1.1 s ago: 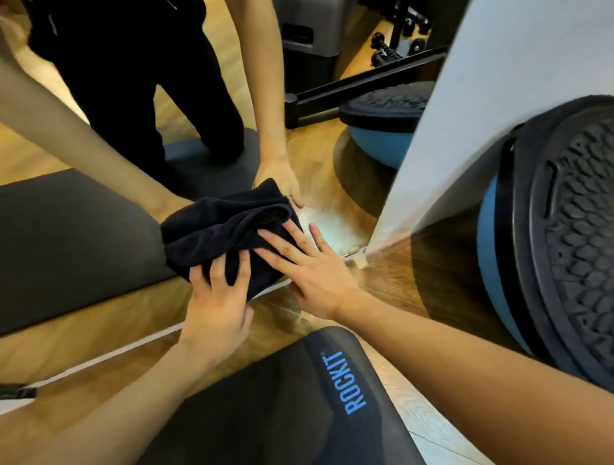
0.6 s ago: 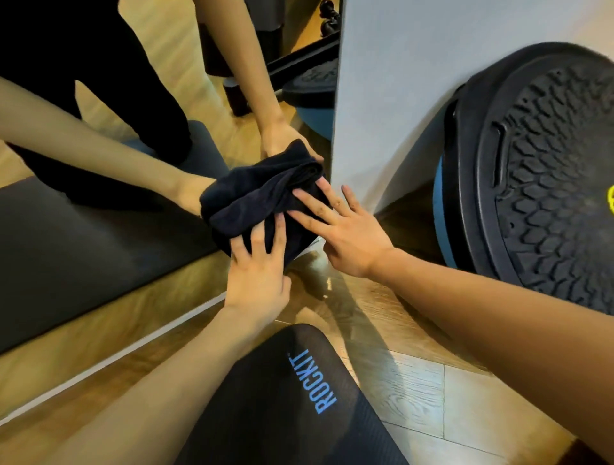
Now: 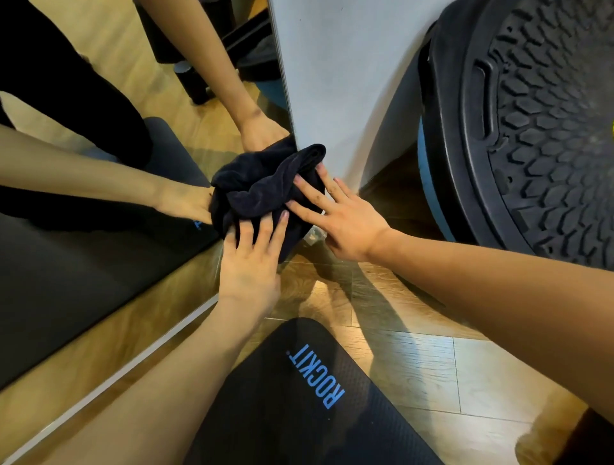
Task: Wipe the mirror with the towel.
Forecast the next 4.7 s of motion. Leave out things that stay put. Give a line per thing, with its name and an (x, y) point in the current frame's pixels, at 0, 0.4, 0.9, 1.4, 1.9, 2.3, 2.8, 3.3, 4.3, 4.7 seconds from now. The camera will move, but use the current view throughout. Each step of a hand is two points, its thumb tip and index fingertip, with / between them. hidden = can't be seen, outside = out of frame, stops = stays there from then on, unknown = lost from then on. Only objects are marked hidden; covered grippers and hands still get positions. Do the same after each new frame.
dark navy towel: (275, 199) (279, 219) (276, 230) (211, 286) (99, 376) (24, 443) outside outside outside hidden
left hand: (279, 271)/(278, 210) (272, 283)/(281, 234) (259, 285)/(275, 242) (180, 341)/(198, 304) (60, 445)/(77, 400) outside outside outside outside unknown
right hand: (329, 235)/(292, 195) (327, 265)/(287, 228) (321, 271)/(281, 234) (262, 329)/(211, 294) (173, 408)/(96, 389) outside outside outside outside unknown

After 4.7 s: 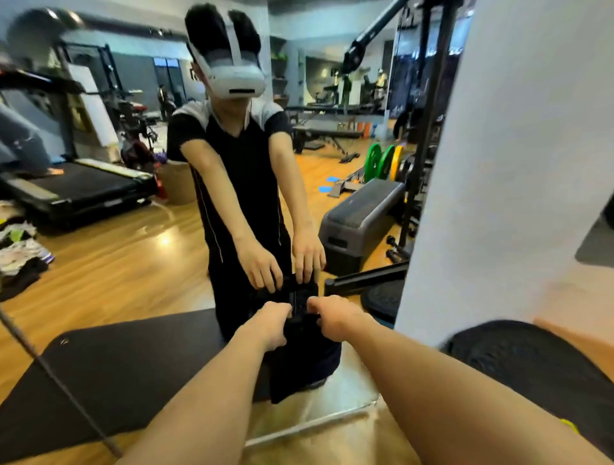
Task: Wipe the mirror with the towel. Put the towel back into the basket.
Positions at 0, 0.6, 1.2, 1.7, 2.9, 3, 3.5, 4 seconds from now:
dark navy towel: (305, 355) (271, 315) (129, 117) hidden hidden hidden hidden hidden
left hand: (281, 340)/(285, 324) (237, 305)/(241, 282) (67, 62)/(109, 47) unknown
right hand: (324, 322)/(314, 314) (299, 269)/(276, 272) (202, 59)/(168, 64) unknown

